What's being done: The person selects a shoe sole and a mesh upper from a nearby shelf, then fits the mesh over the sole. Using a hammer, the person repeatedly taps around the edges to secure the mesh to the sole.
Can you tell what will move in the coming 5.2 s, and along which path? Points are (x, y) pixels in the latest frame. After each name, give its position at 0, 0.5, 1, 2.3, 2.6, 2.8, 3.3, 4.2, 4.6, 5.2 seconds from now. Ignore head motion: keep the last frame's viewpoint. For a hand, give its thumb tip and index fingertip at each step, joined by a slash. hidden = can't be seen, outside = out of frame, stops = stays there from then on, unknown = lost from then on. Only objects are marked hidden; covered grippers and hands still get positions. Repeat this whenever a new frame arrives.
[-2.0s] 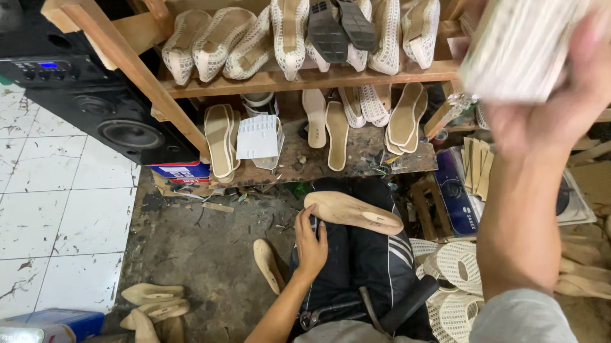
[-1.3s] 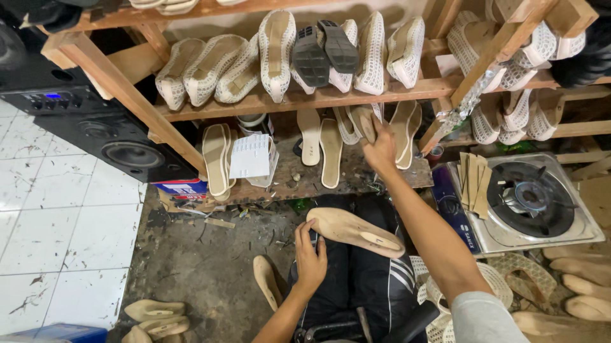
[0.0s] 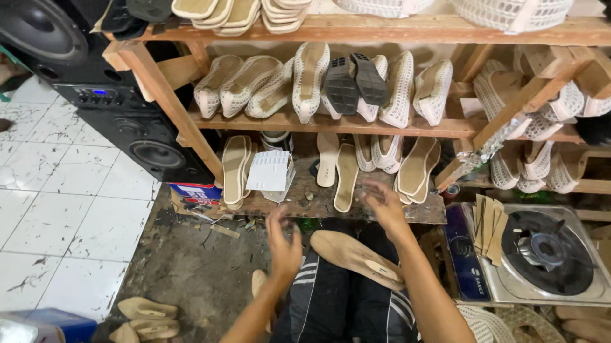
tall stack of white-edged insoles: (284, 13) (284, 13) (284, 13) (284, 13) outside outside outside (347, 226) (354, 230) (351, 225)
short stack of white-edged insoles: (218, 11) outside outside hidden outside outside outside hidden hidden hidden
right hand: (364, 192)/(367, 175) (335, 131)/(328, 117) (282, 68)/(274, 49) (276, 66)/(262, 49) outside (269, 11)/outside outside (357, 279)/(369, 239) (375, 276)/(376, 241) (430, 271)/(406, 244)

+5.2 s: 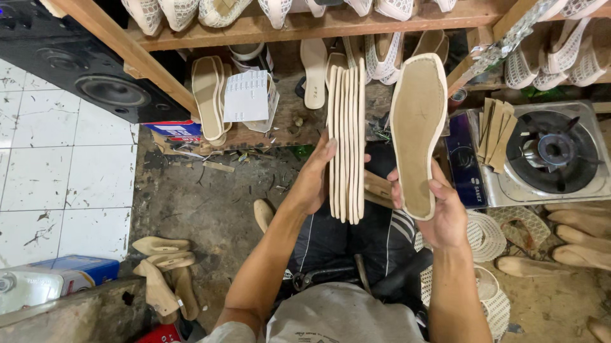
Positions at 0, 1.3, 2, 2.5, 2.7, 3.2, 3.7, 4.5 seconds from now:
wooden shoe last: (378, 190) (378, 190) (378, 190) (378, 190) (378, 190) (378, 190) (378, 190) (387, 207)
tan insole with white edging: (418, 133) (389, 128) (422, 147) (438, 138) (358, 149) (386, 124) (307, 94) (308, 98)
tan insole with white edging: hidden hidden (417, 144) (434, 138) (343, 161) (274, 219) (260, 213) (297, 147)
left hand: (331, 145)/(346, 131) (344, 162)/(332, 131) unknown
right hand: (435, 182)/(408, 156) (392, 182)/(394, 154) (398, 196)/(407, 172) (403, 194)/(421, 159) (361, 208)/(374, 168) (395, 167)/(403, 132) (325, 145)/(324, 108) (385, 220)/(396, 185)

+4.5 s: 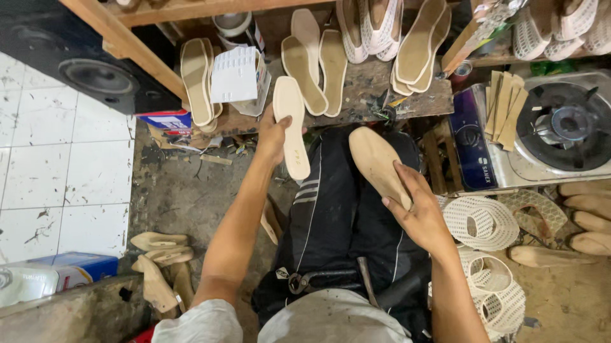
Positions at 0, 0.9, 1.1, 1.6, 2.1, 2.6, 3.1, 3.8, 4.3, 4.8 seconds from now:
wooden shoe last: (380, 168) (411, 167) (406, 166) (402, 168) (387, 178) (377, 192) (387, 191) (386, 200) (365, 193) (343, 169)
tan insole with white edging: (304, 76) (304, 76) (295, 74) (281, 92) (318, 164) (349, 182) (362, 188) (375, 198) (358, 192) (356, 187)
tan insole with white edging: (291, 127) (275, 78) (275, 94) stops
left hand: (292, 115)/(286, 98) (294, 89)/(295, 70) (314, 82)/(288, 61) (294, 112)/(279, 75) (294, 157)/(311, 136) (327, 166)/(359, 152) (336, 171)/(372, 156) (347, 174)/(391, 166) (354, 175)/(380, 161) (318, 133)/(355, 132)
right hand: (387, 200)/(398, 162) (381, 204)/(405, 165) (375, 203)/(398, 164) (373, 204)/(394, 165) (368, 215)/(387, 175) (364, 235)/(385, 196) (368, 238)/(393, 200) (375, 243)/(403, 208) (381, 240)/(396, 201) (360, 237)/(374, 197)

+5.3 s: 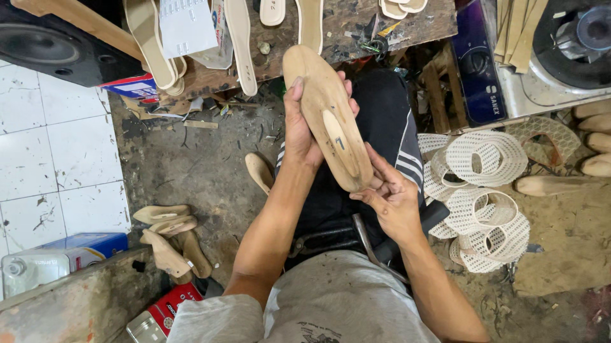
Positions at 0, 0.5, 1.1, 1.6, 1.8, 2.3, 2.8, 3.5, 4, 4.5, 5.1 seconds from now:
wooden shoe last: (328, 118) (344, 128) (416, 139) (375, 126) (350, 121) (333, 120) (333, 120) (352, 138) (355, 143) (362, 118) (355, 105)
tan insole with white edging: (340, 130) (338, 124) (388, 130) (348, 120) (343, 115) hidden hidden (345, 133) (349, 137) (342, 93) (349, 92)
left hand: (296, 80)/(340, 72) (319, 113)/(355, 80) (347, 104)/(368, 71) (320, 83)/(362, 58) (327, 96)/(363, 73) (307, 80)/(345, 74) (303, 79)/(340, 74) (345, 131)/(363, 93) (345, 138)/(368, 93) (378, 114)/(358, 63) (395, 110)/(405, 62)
right hand: (357, 189)/(368, 147) (369, 200)/(356, 158) (432, 185)/(359, 189) (406, 197)/(366, 163) (371, 196)/(365, 161) (351, 197)/(369, 146) (353, 191)/(371, 147) (363, 213)/(359, 161) (363, 221)/(360, 169) (386, 170)/(387, 138) (411, 128)/(397, 100)

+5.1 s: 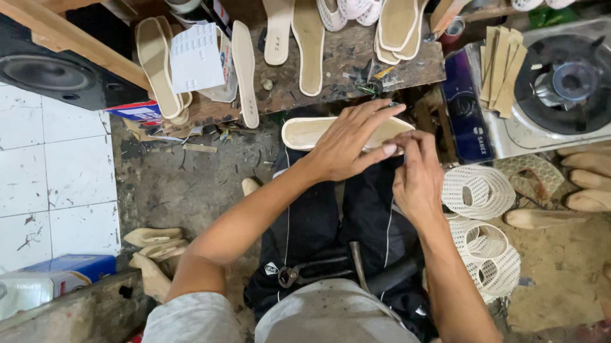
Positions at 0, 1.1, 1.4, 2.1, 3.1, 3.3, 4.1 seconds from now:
tan insole with white edging: (346, 133) (324, 139) (327, 141) (335, 137) (330, 141) (331, 141) (341, 140)
left hand: (388, 152)/(397, 110) (295, 166)/(283, 137) (298, 168)/(285, 138) (304, 162)/(293, 130) (303, 167)/(291, 134) (304, 166)/(291, 134) (304, 166)/(291, 139)
right hand: (404, 167)/(390, 142) (349, 81)/(340, 71) (325, 47)/(325, 40) (300, 151)/(290, 143) (296, 136)/(297, 131) (290, 140)/(291, 134) (290, 158)/(272, 145)

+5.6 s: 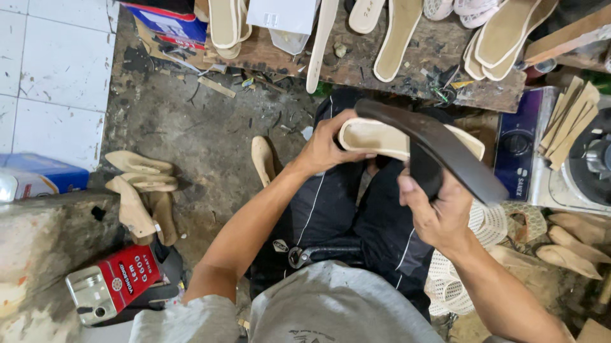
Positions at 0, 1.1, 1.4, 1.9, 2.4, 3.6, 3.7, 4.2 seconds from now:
wooden shoe last: hidden hidden hidden (429, 215) (392, 210) (400, 149) (398, 150) (378, 151)
tan insole with white edging: (401, 141) (414, 144) (403, 144) (424, 202) (389, 201) hidden hidden (378, 154)
black-handled cobbler's hammer: (428, 167) (402, 199) (403, 287) (437, 296) stops
left hand: (370, 156)/(368, 121) (370, 154)/(373, 114) (407, 174)/(463, 147) (434, 165)/(482, 171) (396, 186)/(421, 172) (339, 135)/(340, 121) (335, 135)/(335, 122) (333, 150)/(317, 116)
right hand: (403, 177)/(406, 163) (386, 206)/(397, 196) (415, 274)/(419, 268) (379, 267)/(446, 240) (368, 278)/(421, 230) (460, 149)/(447, 156) (460, 152)/(452, 155) (469, 198)/(470, 189)

